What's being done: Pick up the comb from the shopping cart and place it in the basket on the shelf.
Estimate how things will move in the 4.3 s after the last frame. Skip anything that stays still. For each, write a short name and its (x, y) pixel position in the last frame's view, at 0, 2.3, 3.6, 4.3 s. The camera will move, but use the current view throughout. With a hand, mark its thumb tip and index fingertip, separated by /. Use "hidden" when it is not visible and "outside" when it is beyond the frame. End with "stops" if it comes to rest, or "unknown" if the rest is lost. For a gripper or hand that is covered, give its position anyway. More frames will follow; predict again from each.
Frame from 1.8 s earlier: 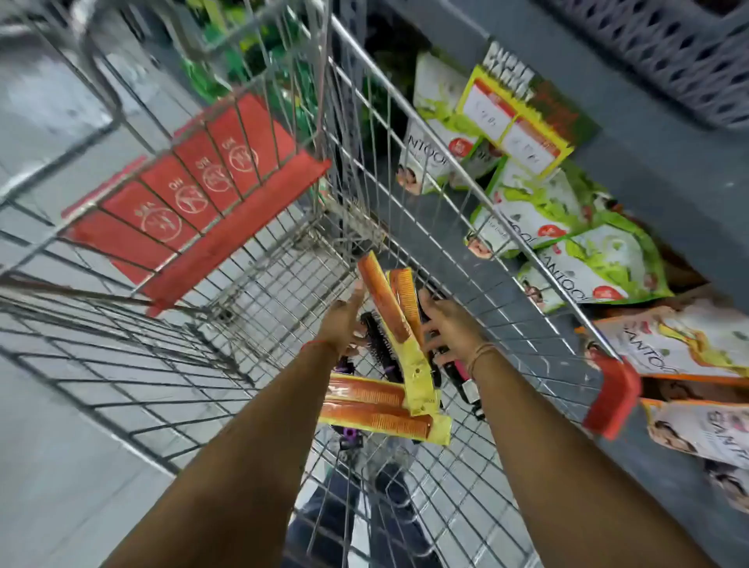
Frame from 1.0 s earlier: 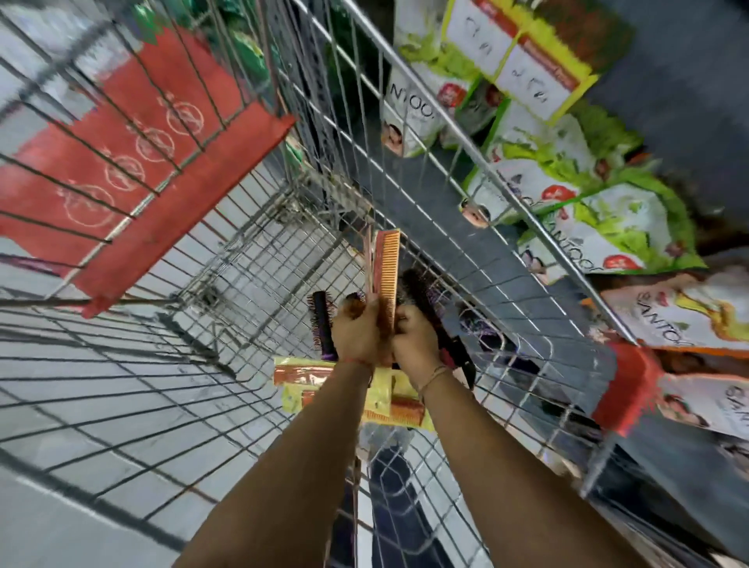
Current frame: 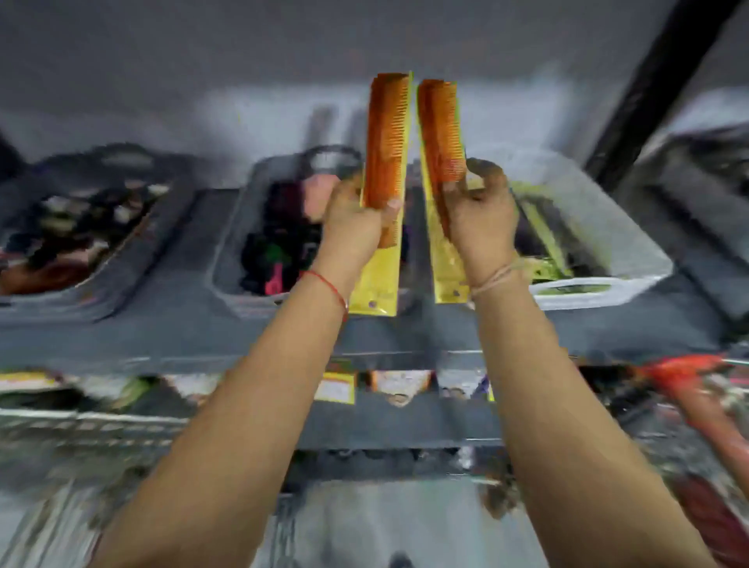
orange comb in yellow packet: hidden outside (491, 224) hidden
orange comb in yellow packet: hidden (58, 551) (548, 218) hidden
left hand: (399, 204)/(385, 181) outside (468, 217)/(456, 223) outside/(13, 327)
right hand: (447, 181)/(459, 164) (115, 549)/(106, 557) (566, 221)/(562, 223) (17, 339)/outside

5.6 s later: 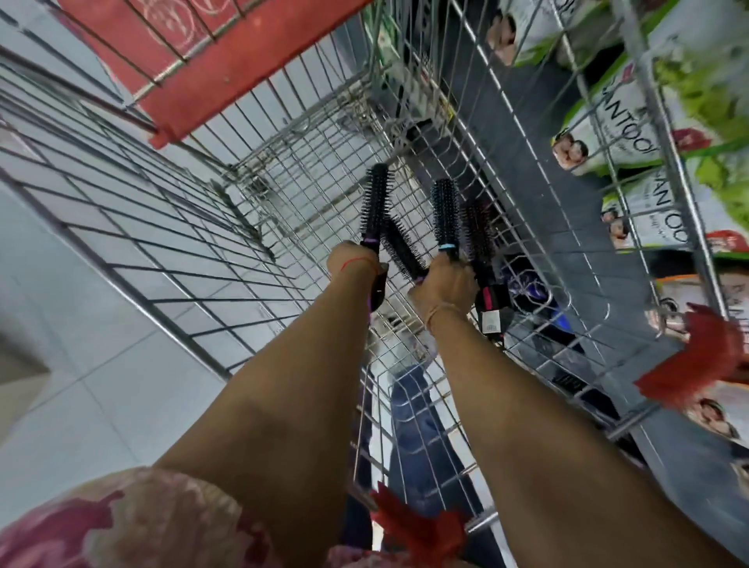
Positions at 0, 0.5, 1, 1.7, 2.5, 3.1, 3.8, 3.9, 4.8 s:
black and purple round hairbrush: (372, 232) outside hidden hidden hidden hidden hidden hidden hidden
black and purple round hairbrush: (410, 260) outside hidden hidden hidden hidden hidden hidden hidden
black and blue round hairbrush: (447, 237) (447, 237) (447, 237) (447, 237) (447, 237) (401, 243) (487, 112) (637, 9) outside
black and pink round hairbrush: (482, 269) (482, 269) (482, 269) (482, 269) (482, 269) (457, 257) (552, 175) (748, 102) hidden
left hand: (386, 260)/(359, 257) outside unknown
right hand: (419, 282)/(440, 265) outside unknown

